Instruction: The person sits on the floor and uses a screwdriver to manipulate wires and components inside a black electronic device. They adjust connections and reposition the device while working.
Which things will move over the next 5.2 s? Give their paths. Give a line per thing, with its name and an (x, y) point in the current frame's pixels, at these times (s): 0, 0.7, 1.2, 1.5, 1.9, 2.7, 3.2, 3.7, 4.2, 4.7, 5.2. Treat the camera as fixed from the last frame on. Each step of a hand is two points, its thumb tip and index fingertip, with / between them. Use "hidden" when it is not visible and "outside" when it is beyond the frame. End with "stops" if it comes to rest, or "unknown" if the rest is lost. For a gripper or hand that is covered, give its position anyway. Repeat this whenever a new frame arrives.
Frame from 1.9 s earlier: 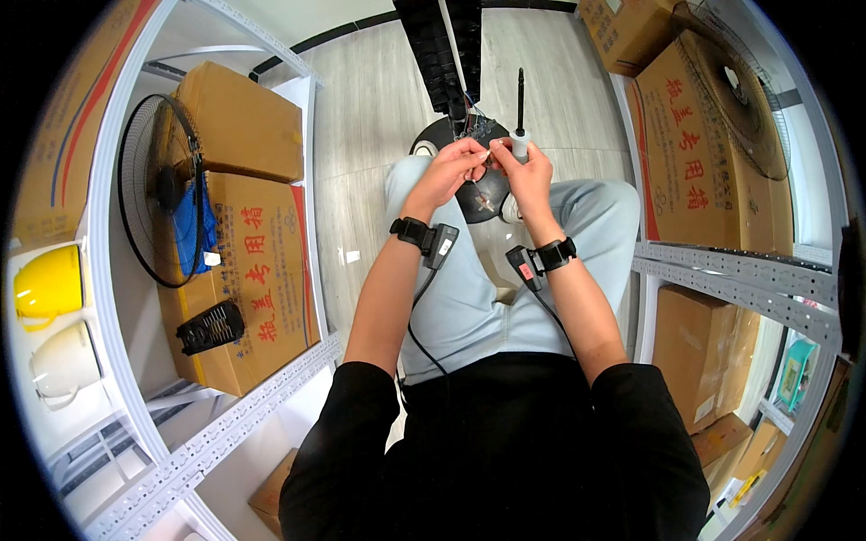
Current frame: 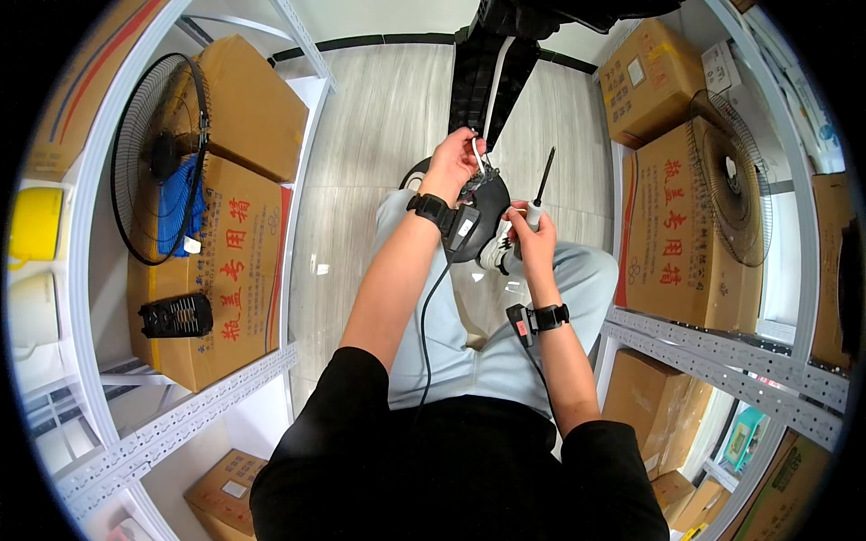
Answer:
grey and white screwdriver: (536, 208) (538, 207) (538, 208) (539, 214) (543, 219) (679, 325) (685, 322) (681, 309) (525, 234) (493, 204) (495, 204)
left hand: (472, 132)/(472, 136) (467, 128)/(471, 132) (469, 133)/(470, 133) (469, 134)/(466, 130) (468, 136)/(457, 130) (453, 140)/(455, 131) (444, 134)/(440, 128) (447, 140)/(445, 130) (461, 141)/(466, 136) (466, 139)/(475, 132) (465, 139)/(473, 134)
right hand: (511, 210)/(512, 206) (513, 211)/(514, 206) (514, 211)/(515, 206) (515, 215)/(516, 211) (520, 219)/(520, 215) (671, 320)/(668, 319) (684, 316)/(677, 316) (675, 307)/(669, 306) (516, 253)/(512, 239) (487, 220)/(480, 209) (488, 222)/(483, 213)

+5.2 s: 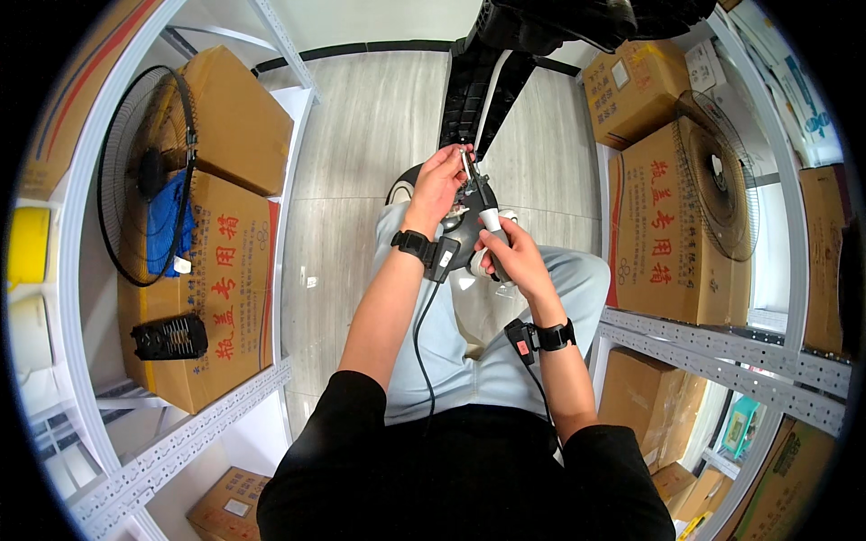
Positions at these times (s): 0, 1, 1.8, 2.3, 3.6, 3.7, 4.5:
right hand: (483, 234)/(477, 225) (497, 232)/(507, 212) (503, 225)/(515, 207) (501, 224)/(507, 208) (497, 218)/(505, 205) stops

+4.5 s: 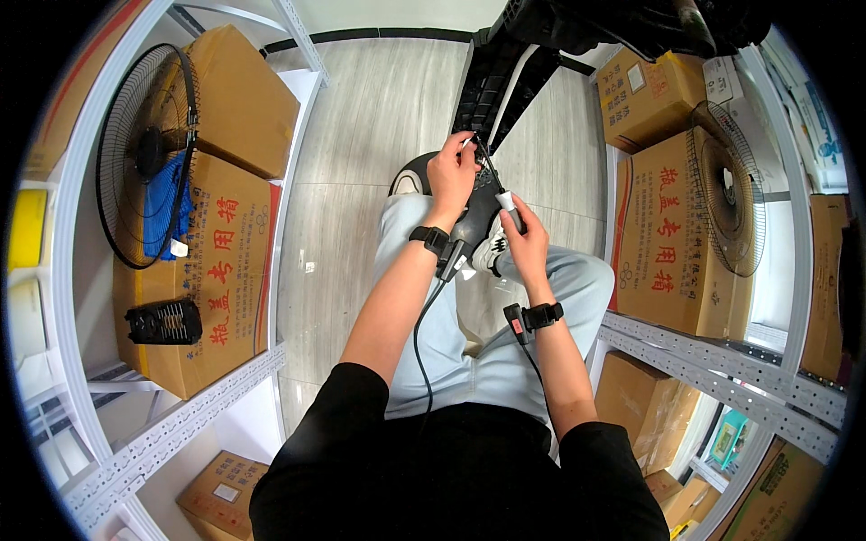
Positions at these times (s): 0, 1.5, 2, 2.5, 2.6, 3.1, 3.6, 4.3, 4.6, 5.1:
grey and white screwdriver: (505, 199) (487, 200) (489, 198) stops
left hand: (472, 145)/(472, 137) (478, 150)/(476, 136) (480, 151)/(470, 141) (488, 158)/(495, 155) stops
right hand: (503, 214)/(514, 196) (488, 213)/(484, 200) (493, 211)/(485, 205) (503, 208)/(494, 204) (504, 211)/(497, 207) stops

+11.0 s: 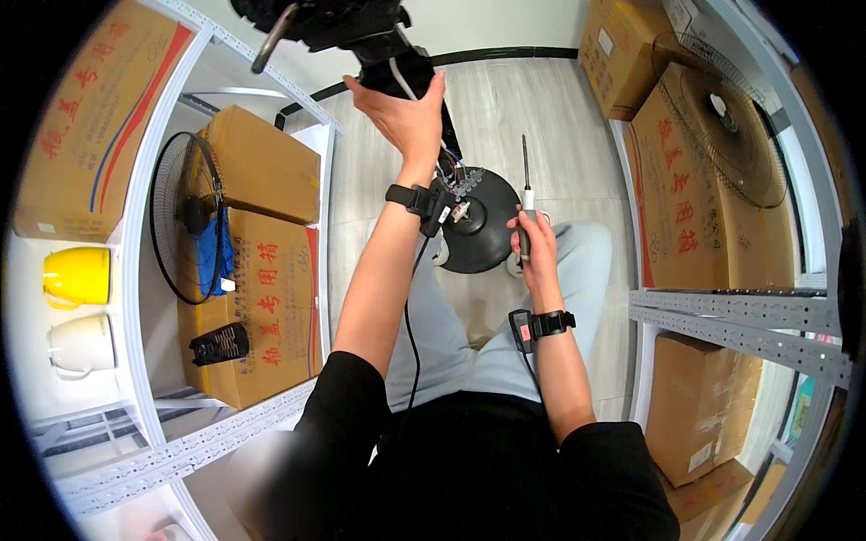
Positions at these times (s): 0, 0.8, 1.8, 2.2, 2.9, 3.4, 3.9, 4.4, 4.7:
grey and white screwdriver: (528, 197) (527, 197) (551, 212) (548, 210) (524, 206) (528, 210) (524, 214) (532, 213) (527, 207)
black pedestal fan body: (422, 111) (436, 107) (456, 125) (468, 100) (446, 86) (436, 98) (452, 124) (452, 115) (418, 104)
left hand: (442, 80)/(344, 82) (433, 61)/(361, 55) (452, 87)/(414, 50) (469, 80)/(436, 30) (455, 72)/(428, 35) (445, 69)/(418, 41) (451, 98)/(439, 51) (430, 98)/(442, 44) (394, 83)/(397, 63)
right hand: (522, 213)/(518, 207) (518, 209)/(513, 205) (543, 221)/(539, 218) (539, 219)/(535, 215) (515, 216)/(512, 214) (520, 219)/(517, 217) (516, 222)/(514, 221) (525, 222)/(521, 221) (518, 217)/(515, 216)

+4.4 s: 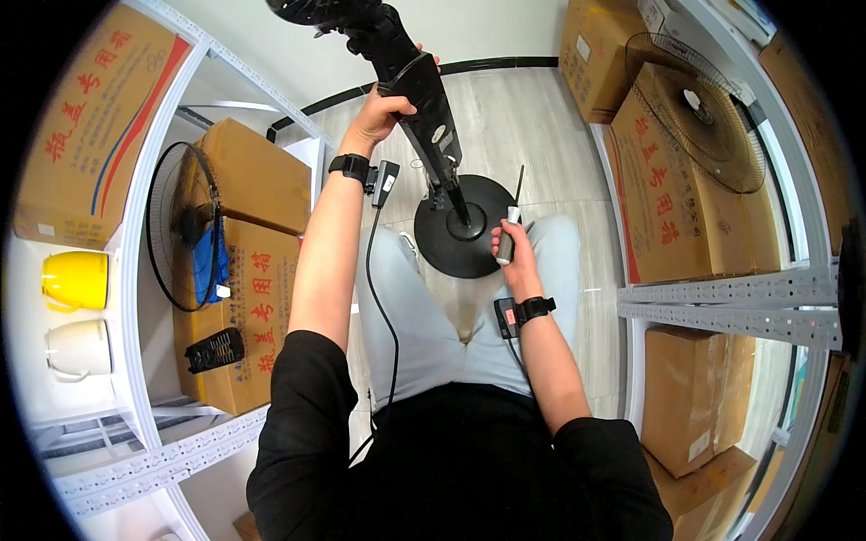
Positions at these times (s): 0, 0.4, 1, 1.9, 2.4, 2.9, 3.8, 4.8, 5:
grey and white screwdriver: (513, 214) (508, 209) (489, 209) (492, 209) (501, 200) (494, 209) (382, 224) (419, 196) (411, 196)
black pedestal fan body: (428, 118) (400, 114) (401, 118) (395, 113) stops
black slotted plastic cover: (214, 350) (214, 350) (214, 350) (214, 350) (229, 332) (214, 351) (317, 207) (352, 218) (348, 223)
left hand: (411, 107)/(421, 56) (378, 95)/(381, 76) (389, 101)/(390, 97) (223, 270)/(224, 264) (228, 346)/(238, 343) (227, 353)/(230, 353) (321, 248)/(323, 235) (316, 219)/(341, 207) (313, 225)/(339, 212)
right hand: (506, 223)/(503, 222) (500, 218)/(497, 218) (483, 219)/(481, 218) (492, 212)/(488, 212) (492, 209)/(490, 209) (490, 217)/(488, 220) (365, 245)/(367, 232) (412, 208)/(420, 200) (411, 204)/(413, 182)

